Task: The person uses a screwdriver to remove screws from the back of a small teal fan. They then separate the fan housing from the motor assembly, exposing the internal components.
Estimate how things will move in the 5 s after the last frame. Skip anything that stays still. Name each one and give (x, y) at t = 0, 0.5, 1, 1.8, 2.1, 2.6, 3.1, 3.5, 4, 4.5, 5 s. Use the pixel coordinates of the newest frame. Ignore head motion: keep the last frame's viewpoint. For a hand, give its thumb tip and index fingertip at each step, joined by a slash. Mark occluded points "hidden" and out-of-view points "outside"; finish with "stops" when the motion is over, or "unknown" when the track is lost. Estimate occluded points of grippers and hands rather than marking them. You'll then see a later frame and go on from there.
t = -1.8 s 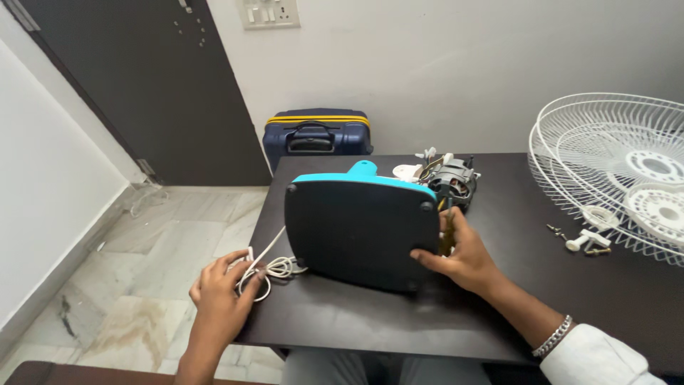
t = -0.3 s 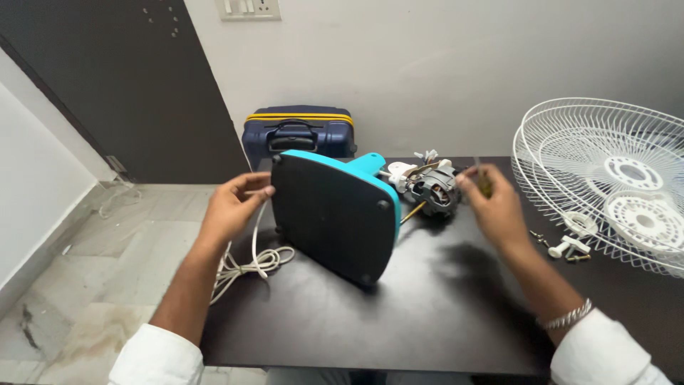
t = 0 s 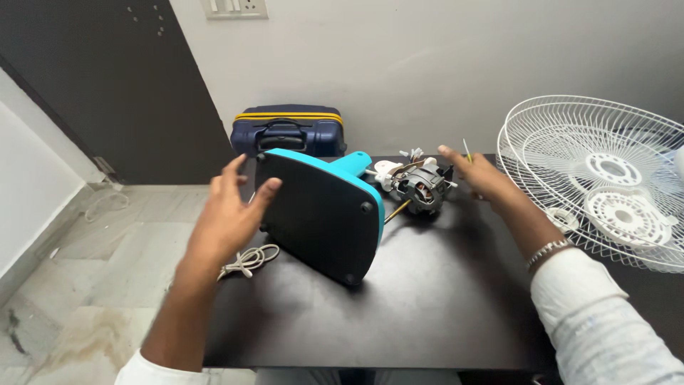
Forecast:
teal fan base with stand: (321, 212) (323, 207) (302, 194) (289, 204) (293, 209) (293, 209) (264, 220) (285, 221) (253, 247) (259, 228) (265, 229)
fan motor assembly: (417, 184) (431, 198) (458, 229) (467, 239) (452, 251) (452, 251) (452, 251) (463, 259) (467, 266) (462, 253) (455, 247)
yellow-handled screwdriver: (468, 156) (482, 172) (501, 192) (502, 199) (550, 204) (532, 288) (546, 287) stops
left hand: (274, 185)/(235, 160) (296, 141)/(261, 131) (280, 138)/(278, 114) (254, 160)/(255, 126) (225, 243)/(230, 184) (244, 324)/(183, 259) (249, 291)/(210, 250) (260, 283)/(238, 261) (212, 198)/(189, 168) (240, 134)/(223, 120) (275, 150)/(256, 134)
right hand: (441, 153)/(461, 166) (436, 190)/(475, 177) (468, 219)/(493, 192) (474, 212)/(485, 199) (529, 210)/(537, 196) (516, 287)/(513, 270) (495, 273)/(464, 224) (493, 279)/(453, 227) (486, 266)/(489, 205) (491, 219)/(464, 224) (474, 206)/(471, 207)

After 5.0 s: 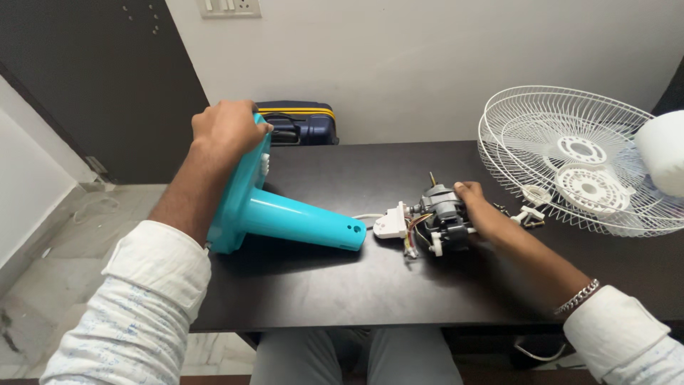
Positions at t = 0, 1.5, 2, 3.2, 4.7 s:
teal fan base with stand: (262, 205) (252, 191) (243, 197) stops
fan motor assembly: (439, 217) (444, 194) stops
left hand: (270, 129)/(252, 116) (339, 219)/(346, 180) (345, 216)/(343, 183) (337, 228)/(353, 196) (335, 229)/(349, 198)
right hand: (456, 181)/(454, 184) (374, 221)/(374, 209) (378, 223)/(368, 211) (379, 218)/(376, 213) (381, 227)/(371, 218)

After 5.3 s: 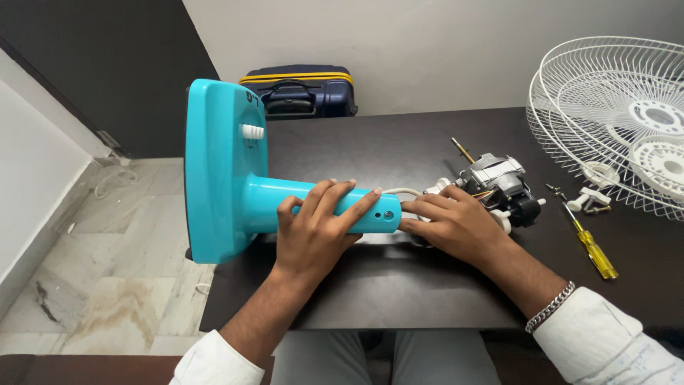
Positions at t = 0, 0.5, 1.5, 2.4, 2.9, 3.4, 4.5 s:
right hand: (416, 226)/(396, 220) (409, 223)/(402, 215) (404, 229)/(400, 219) (406, 231)/(406, 221) (407, 232)/(405, 222) (417, 220)/(424, 214) (605, 222)/(606, 208)

